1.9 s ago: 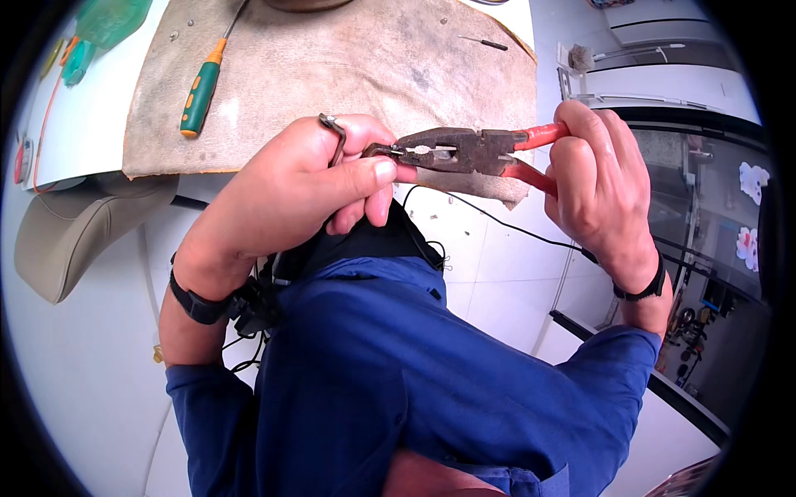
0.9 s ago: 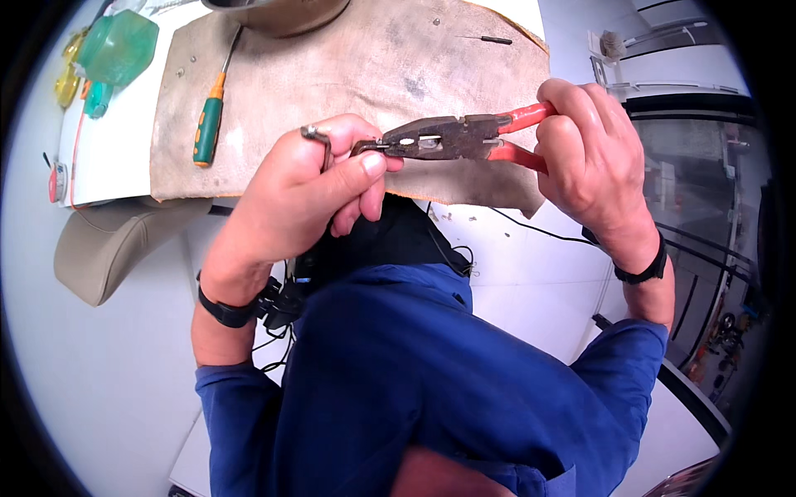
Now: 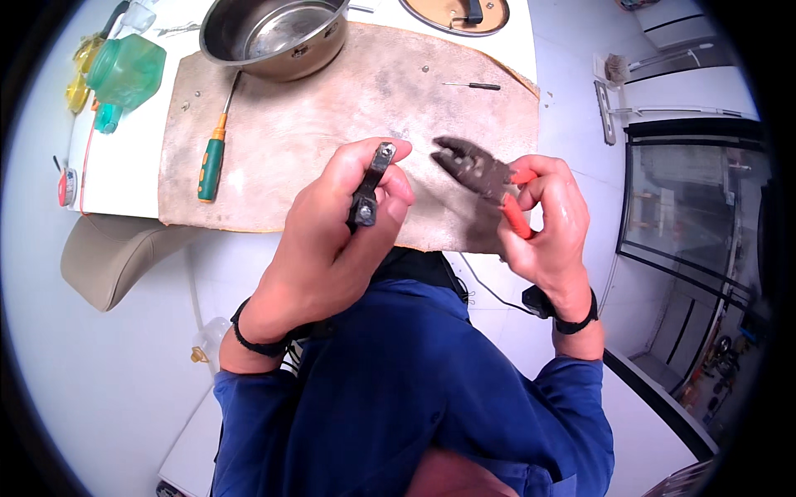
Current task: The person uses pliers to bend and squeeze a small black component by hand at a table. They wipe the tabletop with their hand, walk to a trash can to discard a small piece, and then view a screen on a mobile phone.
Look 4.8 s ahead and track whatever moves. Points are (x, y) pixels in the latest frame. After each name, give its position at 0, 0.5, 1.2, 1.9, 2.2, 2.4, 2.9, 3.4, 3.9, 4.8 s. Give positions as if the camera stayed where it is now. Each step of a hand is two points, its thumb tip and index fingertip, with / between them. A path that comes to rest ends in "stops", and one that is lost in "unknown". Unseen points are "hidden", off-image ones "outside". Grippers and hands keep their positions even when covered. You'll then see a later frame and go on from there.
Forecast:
red-handled pliers: (491, 178) (484, 188) (478, 205) (483, 198) (480, 203) (480, 203) (475, 206) (467, 197) (459, 185) (443, 205)
black pot handle with metal prongs: (366, 199) (375, 211) (355, 242) (349, 251) (348, 256) (352, 263) (353, 266) (351, 254) (338, 239) (340, 244)
left hand: (390, 195)/(405, 155) (388, 215)/(409, 142) (367, 247)/(398, 173) (375, 257)/(388, 177) (372, 260)/(388, 183) (370, 261)/(388, 190) (382, 266)/(385, 202) (378, 258)/(380, 196) (367, 238)/(361, 178) (364, 242)/(369, 197)
right hand: (501, 200)/(531, 211) (489, 200)/(524, 194) (494, 213)/(482, 129) (482, 208)/(496, 202) (475, 206)/(496, 200) (493, 200)/(498, 192) (471, 211)/(493, 198) (465, 209)/(491, 206) (457, 194)/(475, 159) (443, 217)/(444, 184)

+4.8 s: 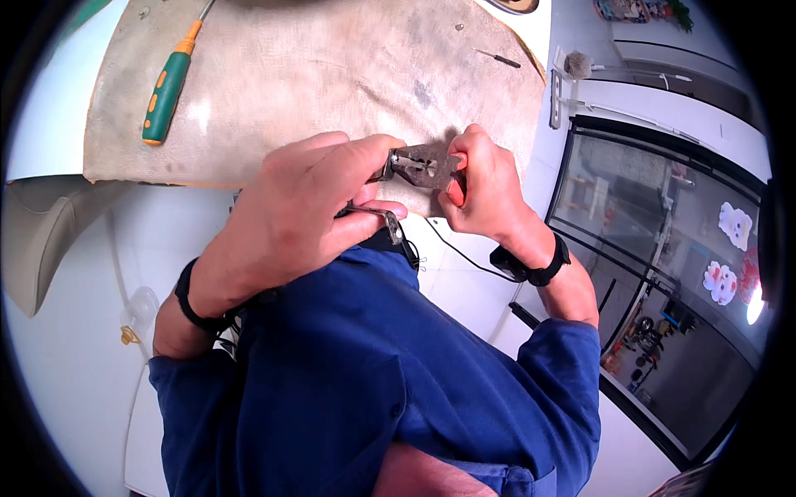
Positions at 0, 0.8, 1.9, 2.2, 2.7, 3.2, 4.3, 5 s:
red-handled pliers: (442, 168) (458, 169) (451, 218) (449, 218) (466, 212) (463, 227) (459, 238) (478, 223)
black pot handle with metal prongs: (351, 205) (336, 216) (346, 251) (343, 248) (337, 238) (347, 259) (361, 262) (348, 266)
left hand: (380, 204)/(399, 151) (367, 238)/(393, 182) (361, 275)/(374, 232) (362, 265)/(377, 229) (354, 262)/(387, 234) (361, 291)/(379, 255) (369, 296)/(369, 273) (373, 284)/(384, 263)
right hand: (437, 180)/(450, 147) (463, 189)/(460, 150) (450, 223)/(457, 193) (450, 229)/(446, 199) (474, 220)/(458, 185) (469, 225)/(466, 189) (463, 232)/(465, 200) (484, 213)/(483, 181)

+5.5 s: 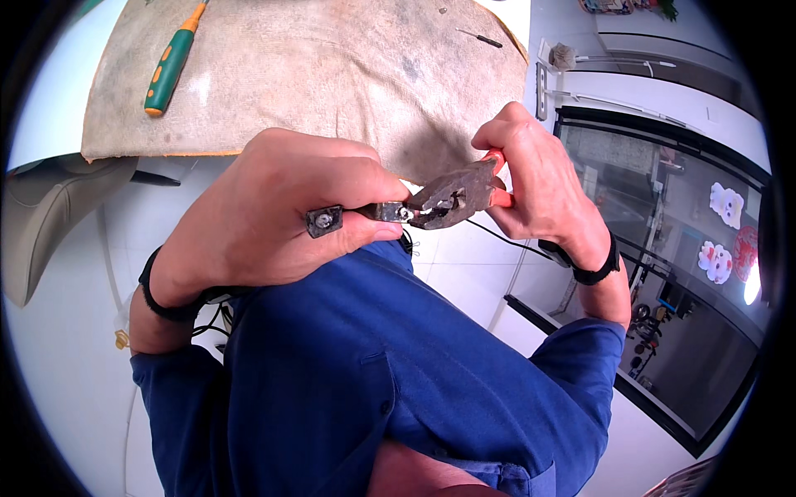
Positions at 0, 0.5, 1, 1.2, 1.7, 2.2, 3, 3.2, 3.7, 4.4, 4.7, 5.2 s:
red-handled pliers: (474, 189) (477, 184) (480, 181) (478, 180) (471, 201) (486, 168) (469, 177) (474, 185) (479, 210) (481, 208) (480, 206) (471, 215)
black pot handle with metal prongs: (352, 216) (355, 220) (357, 222) (361, 221) (365, 236) (335, 194) (365, 188) (371, 196) (378, 208) (375, 198) (378, 190) (381, 195)
left hand: (372, 238)/(389, 206) (369, 229)/(385, 202) (372, 224)/(388, 196) (373, 222)/(388, 194) (375, 241)/(389, 214) (376, 209)/(396, 185) (430, 195)/(420, 193) (434, 215)/(417, 202) (418, 250)/(406, 237) (414, 239)/(406, 221) (411, 232)/(404, 216) (409, 235)/(402, 221)
right hand: (471, 185)/(480, 142) (474, 180)/(486, 142) (482, 175)/(489, 136) (478, 176)/(490, 138) (475, 192)/(485, 164) (480, 200)/(477, 150) (482, 194)/(471, 157) (489, 200)/(472, 163) (498, 219)/(472, 178) (496, 219)/(469, 178) (497, 220)/(466, 178) (489, 228)/(479, 194)

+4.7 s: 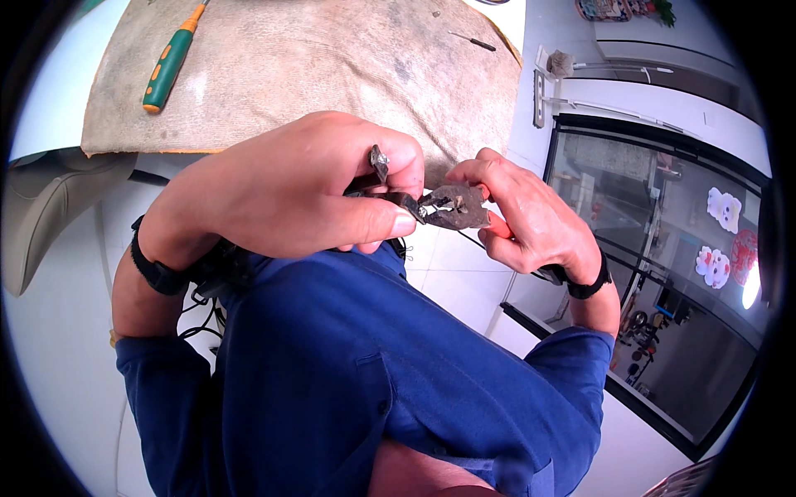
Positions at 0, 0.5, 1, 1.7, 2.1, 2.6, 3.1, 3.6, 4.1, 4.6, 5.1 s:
red-handled pliers: (471, 207) (463, 217) (456, 234) (480, 212) (476, 193) (467, 204) (468, 188) (437, 178) (428, 172) (410, 184) (408, 178)
black pot handle with metal prongs: (364, 188) (368, 193) (373, 208) (346, 179) (344, 166) (373, 170) (412, 164) (384, 147) (378, 143) (361, 151) (368, 148)
left hand: (397, 230)/(391, 214) (395, 234)/(389, 219) (391, 252)/(381, 235) (386, 224)/(379, 214) (394, 203)/(383, 191) (406, 185)/(409, 156) (433, 152)/(456, 121) (423, 145)/(437, 116) (427, 154)/(411, 125) (425, 157)/(376, 139) (431, 149)/(387, 130)
right hand: (488, 222)/(457, 179) (481, 231)/(470, 196) (473, 242)/(465, 209) (467, 259)/(453, 223) (476, 231)/(470, 190) (467, 273)/(444, 226) (470, 267)/(451, 210) (455, 239)/(449, 190) (446, 223)/(444, 178) (426, 222)/(435, 185) (412, 223)/(419, 183)

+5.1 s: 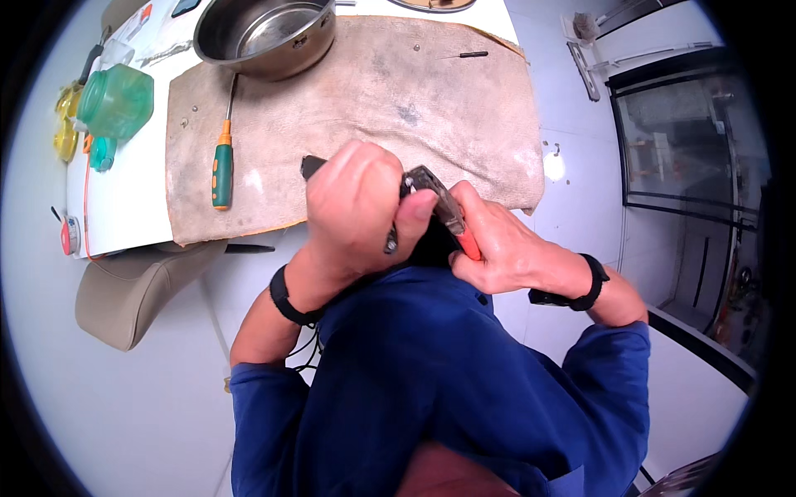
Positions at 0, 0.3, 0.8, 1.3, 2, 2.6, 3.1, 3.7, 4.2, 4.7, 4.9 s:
red-handled pliers: (448, 210) (454, 190) (442, 167) (458, 168) (445, 208) (419, 166) (598, 141) (617, 71) (410, 147) (594, 71) (405, 161)
black pot handle with metal prongs: (379, 206) (319, 195) (328, 235) (344, 240) (355, 241) (333, 239) (343, 226) (350, 207) (364, 178) (349, 207) (361, 188)
left hand: (431, 190)/(392, 185) (353, 178)/(349, 180) (319, 184)/(330, 182) (330, 192)/(330, 182) (343, 213)/(358, 187) (364, 229)/(353, 231) (373, 217)/(350, 215) (378, 197)/(363, 197) (386, 173)/(365, 178) (381, 196)/(360, 197) (392, 184)/(369, 183)
right hand: (462, 250)/(458, 212) (462, 255)/(448, 206) (478, 258)/(445, 207) (468, 255)/(440, 210) (410, 277)/(407, 250) (464, 262)/(418, 205) (510, 221)/(530, 135) (546, 187)/(568, 76) (505, 194)/(466, 110) (549, 176)/(555, 84) (504, 204)/(466, 128)

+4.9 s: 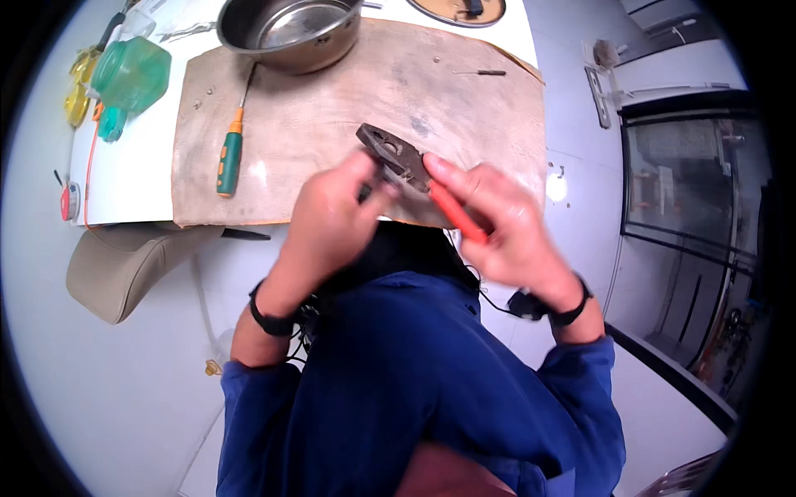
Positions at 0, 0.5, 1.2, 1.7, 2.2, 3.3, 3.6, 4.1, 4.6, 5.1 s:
red-handled pliers: (412, 170) (669, 136) (466, 158) (459, 178) (444, 188) (426, 196) (426, 199) (439, 215) (461, 190) (460, 199)
black pot handle with metal prongs: (366, 190) (357, 193) (354, 217) (358, 214) (364, 208) (392, 226) (393, 229) (374, 215) (369, 227) (369, 233)
left hand: (396, 190)/(374, 186) (388, 197)/(367, 194) (393, 192)/(377, 194) (370, 170)/(387, 182) (395, 180)/(392, 180) (377, 153)/(405, 195) (377, 159)/(402, 198) (409, 205)/(402, 204) (360, 142)/(375, 187) (335, 140)/(389, 205)
right hand: (503, 223)/(475, 146) (540, 199)/(561, 118) (489, 232)/(485, 172) (482, 238)/(461, 205) (467, 260)/(439, 222) (436, 268)/(419, 229) (440, 264)/(424, 234) (463, 264)/(449, 253) (479, 245)/(463, 221) (476, 240)/(463, 224)

